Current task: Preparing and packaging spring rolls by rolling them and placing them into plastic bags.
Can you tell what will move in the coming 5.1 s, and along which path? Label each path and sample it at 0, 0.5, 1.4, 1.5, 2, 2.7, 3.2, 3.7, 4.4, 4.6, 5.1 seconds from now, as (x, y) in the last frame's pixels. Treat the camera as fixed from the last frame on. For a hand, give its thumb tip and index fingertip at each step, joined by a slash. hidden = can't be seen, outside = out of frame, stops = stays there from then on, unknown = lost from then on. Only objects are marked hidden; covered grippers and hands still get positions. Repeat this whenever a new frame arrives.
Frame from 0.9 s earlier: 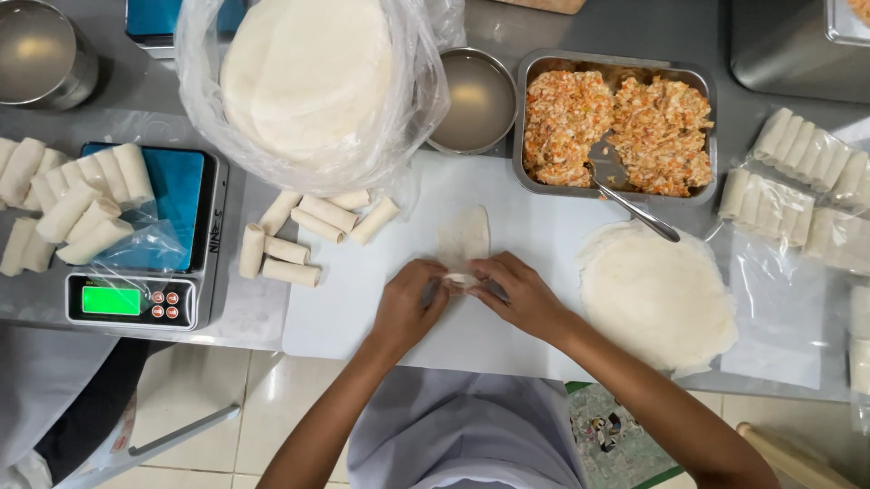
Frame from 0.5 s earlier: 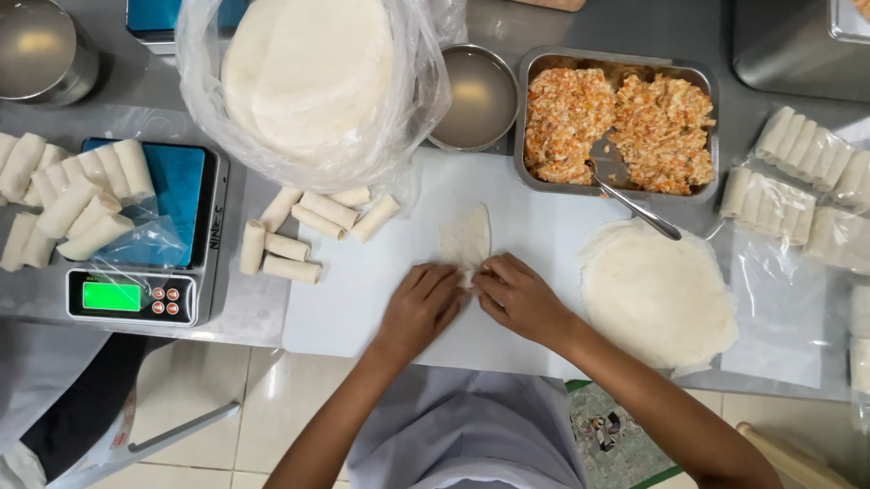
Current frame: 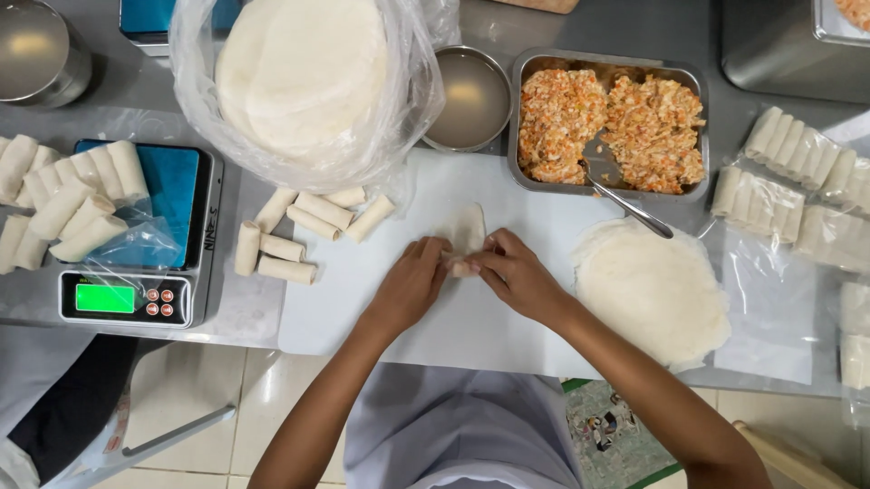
spring roll: (464, 250) (457, 238) (463, 234) (462, 236) (455, 228) (456, 219) (455, 233) (430, 243) (470, 313) (459, 313) (452, 310)
left hand: (445, 264)/(448, 255) (448, 272)/(454, 257) (451, 257)/(456, 244) (452, 254)/(456, 240) (439, 223)/(435, 222) (438, 226)/(437, 219) (442, 238)/(449, 233) (457, 236)/(444, 211) (478, 299)/(478, 294) (482, 297)/(476, 298) (424, 242)/(438, 273)
right hand: (478, 265)/(470, 262) (463, 270)/(461, 266) (472, 254)/(464, 248) (468, 251)/(462, 243) (467, 219)/(468, 220) (475, 218)/(465, 213) (479, 230)/(464, 229) (463, 267)/(450, 250) (465, 321)/(469, 320) (470, 343)/(457, 319) (456, 323)/(458, 289)

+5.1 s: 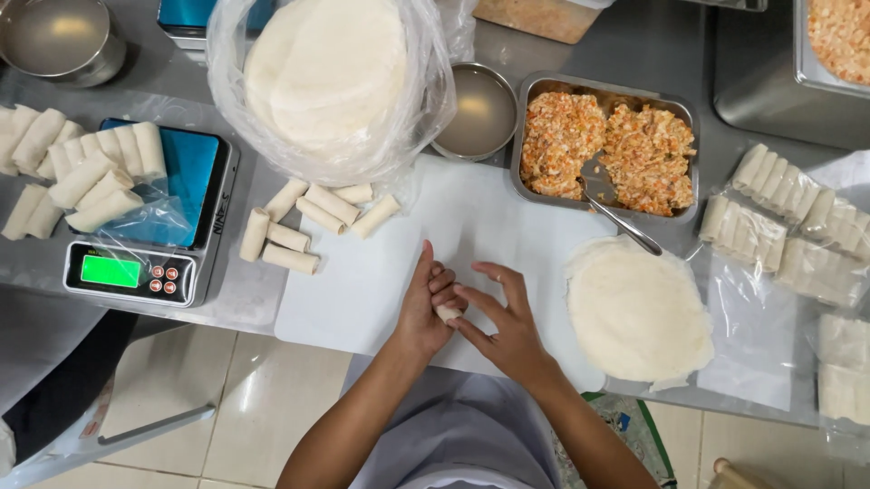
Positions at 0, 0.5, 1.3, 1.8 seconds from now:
spring roll: (447, 308) (258, 260) (75, 198) (75, 198)
thin stack of round spring roll wrappers: (638, 311) (638, 311) (638, 311) (680, 329)
left hand: (425, 241)/(436, 272) (247, 268)/(241, 240) outside (125, 344)/(116, 337)
right hand: (451, 319)/(455, 286) (459, 320)/(457, 296) (587, 335)/(617, 285) (721, 315)/(707, 329)

